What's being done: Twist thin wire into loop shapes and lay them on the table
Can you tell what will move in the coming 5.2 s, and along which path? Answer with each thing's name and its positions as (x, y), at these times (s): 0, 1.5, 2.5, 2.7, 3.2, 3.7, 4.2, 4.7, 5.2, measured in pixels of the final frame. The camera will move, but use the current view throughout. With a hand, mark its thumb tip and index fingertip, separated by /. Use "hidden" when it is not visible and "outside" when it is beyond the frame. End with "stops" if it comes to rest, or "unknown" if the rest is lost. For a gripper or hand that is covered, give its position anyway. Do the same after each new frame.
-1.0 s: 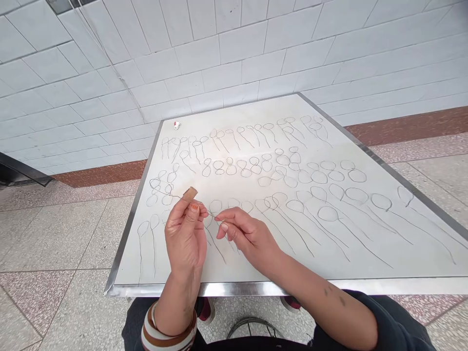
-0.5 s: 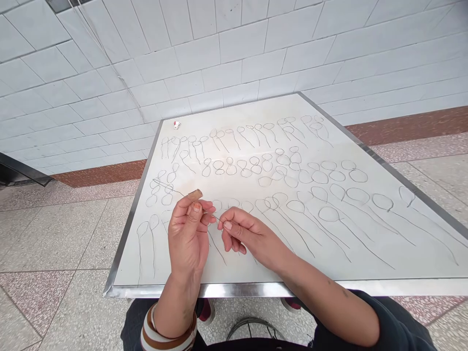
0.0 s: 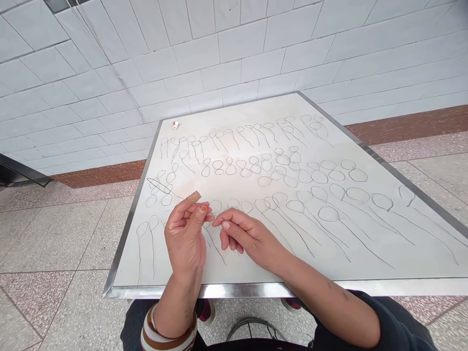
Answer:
thin wire loop with tail: (175, 195) (179, 193) (183, 197) (184, 200) (169, 199) (221, 212) (243, 208) (251, 205) (250, 203)
left hand: (203, 207)/(195, 196) (197, 205)/(206, 200) (202, 208)/(212, 205) (202, 208)/(211, 206) (186, 205)/(194, 205) (209, 203)/(209, 187) (244, 215)/(239, 195) (259, 225)/(242, 193) (239, 212)/(228, 190)
right hand: (223, 222)/(214, 228) (225, 226)/(213, 229) (226, 232)/(219, 239) (225, 231)/(218, 237) (224, 229)/(217, 237) (231, 218)/(228, 217) (242, 211)/(238, 207) (258, 194)/(261, 200) (256, 197)/(257, 203)

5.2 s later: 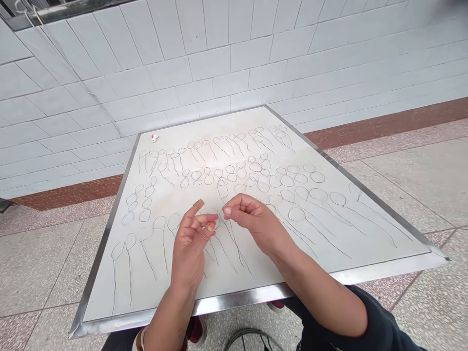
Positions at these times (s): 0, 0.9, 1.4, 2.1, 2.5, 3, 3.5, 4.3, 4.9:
thin wire loop with tail: (222, 214) (207, 221) (206, 222) (194, 220) (200, 217) (196, 218) (198, 215) (206, 217) (159, 217)
left hand: (212, 224)/(203, 202) (198, 221)/(188, 206) (198, 221)/(188, 206) (186, 220)/(172, 204) (192, 219)/(177, 201) (190, 220)/(174, 204) (197, 221)/(179, 202) (201, 223)/(184, 206) (156, 220)/(141, 205)
right hand: (225, 208)/(228, 213) (210, 230)/(205, 231) (209, 228)/(205, 233) (203, 237)/(205, 241) (205, 234)/(207, 239) (204, 236)/(205, 239) (204, 231)/(206, 237) (207, 233)/(213, 241) (204, 235)/(202, 227)

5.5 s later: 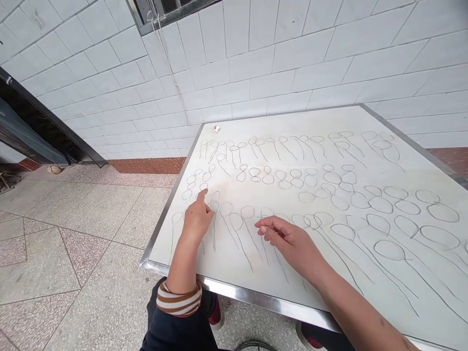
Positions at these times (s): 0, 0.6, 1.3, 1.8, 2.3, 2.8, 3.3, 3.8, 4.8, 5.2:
thin figure-eight wire: (203, 182) (203, 182) (203, 182) (203, 191) (231, 209) (277, 334) outside outside outside outside
left hand: (210, 213)/(209, 191) (213, 206)/(209, 192) (166, 199)/(161, 189) (171, 198)/(169, 188) (195, 210)/(198, 195) outside/(236, 286) outside/(269, 330) outside/(270, 345) outside/(259, 345) outside/(212, 318)
right hand: (262, 228)/(258, 230) (263, 227)/(258, 230) (216, 190)/(213, 194) (209, 188)/(208, 192) (241, 215)/(234, 218) (287, 338)/(265, 319) unknown

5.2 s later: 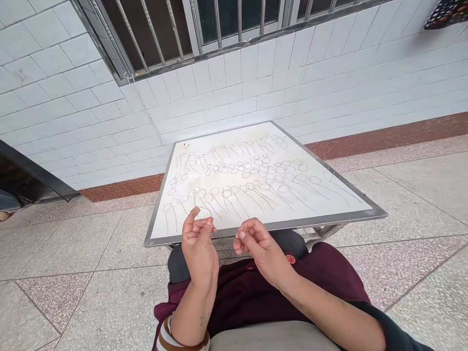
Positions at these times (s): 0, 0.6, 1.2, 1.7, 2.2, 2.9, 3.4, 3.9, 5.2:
thin figure-eight wire: (213, 225) (209, 224) (216, 230) (214, 233) (210, 232) (235, 245) (239, 248) (241, 252) (248, 256)
left hand: (211, 220)/(197, 209) (207, 222)/(193, 212) (214, 226)/(200, 216) (212, 227)/(200, 218) (208, 226)/(197, 219) (234, 237)/(222, 221) (241, 240)/(229, 223) (245, 242)/(230, 222) (254, 247)/(238, 221)
right hand: (240, 231)/(241, 234) (234, 245)/(227, 242) (228, 245)/(224, 249) (227, 249)/(223, 253) (228, 250)/(218, 247) (236, 232)/(233, 231) (245, 230)/(236, 228) stops

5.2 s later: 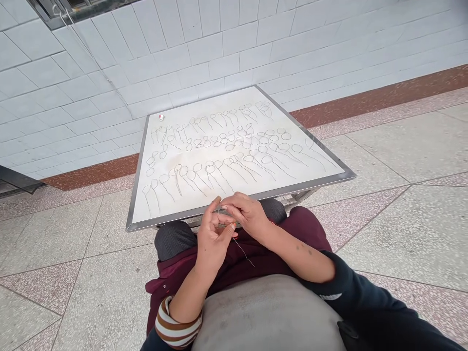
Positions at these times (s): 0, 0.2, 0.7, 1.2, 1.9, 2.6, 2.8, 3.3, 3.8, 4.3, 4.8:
thin figure-eight wire: (230, 232) (231, 232) (228, 224) (230, 222) (227, 225) (215, 220) (213, 219) (216, 218) (213, 218) stops
left hand: (237, 222)/(220, 199) (235, 222)/(218, 199) (224, 218)/(211, 199) (233, 221)/(213, 198) (225, 217)/(211, 200) (215, 214)/(198, 198) (212, 213)/(197, 199) (215, 211)/(201, 195) (211, 210)/(198, 197) (211, 211)/(196, 197) (211, 213)/(196, 200)
right hand: (227, 206)/(221, 208) (228, 204)/(222, 206) (224, 209)/(219, 206) (226, 207)/(220, 205) (225, 207)/(216, 203) (215, 219)/(218, 222) (214, 221)/(216, 221) (215, 220)/(218, 218) (215, 223)/(217, 224) (216, 224)/(219, 224) (216, 229)/(221, 228)

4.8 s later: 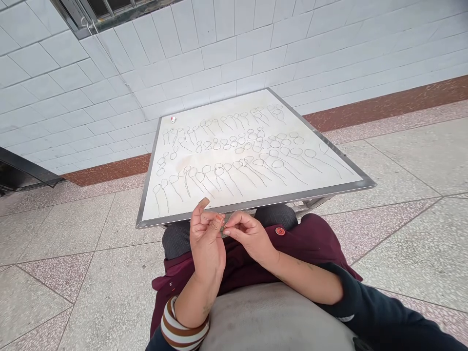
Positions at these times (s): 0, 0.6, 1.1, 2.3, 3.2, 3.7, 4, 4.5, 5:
thin figure-eight wire: (222, 223) (217, 225) (214, 227) (237, 230) (234, 220) (236, 219) (237, 221) (237, 223) (235, 220)
left hand: (220, 215)/(205, 201) (214, 215)/(197, 201) (209, 216)/(194, 202) (238, 221)/(228, 201) (235, 222)/(222, 200) (239, 224)/(227, 203) (238, 224)/(227, 203) (238, 225)/(225, 202) (235, 223)/(223, 203)
right hand: (224, 230)/(229, 230) (223, 233)/(226, 234) (221, 238)/(225, 240) (238, 215)/(236, 216) (241, 212)/(234, 212) (243, 210)/(238, 214) (243, 210)/(239, 213) (239, 214)/(236, 217) (238, 210)/(235, 209)

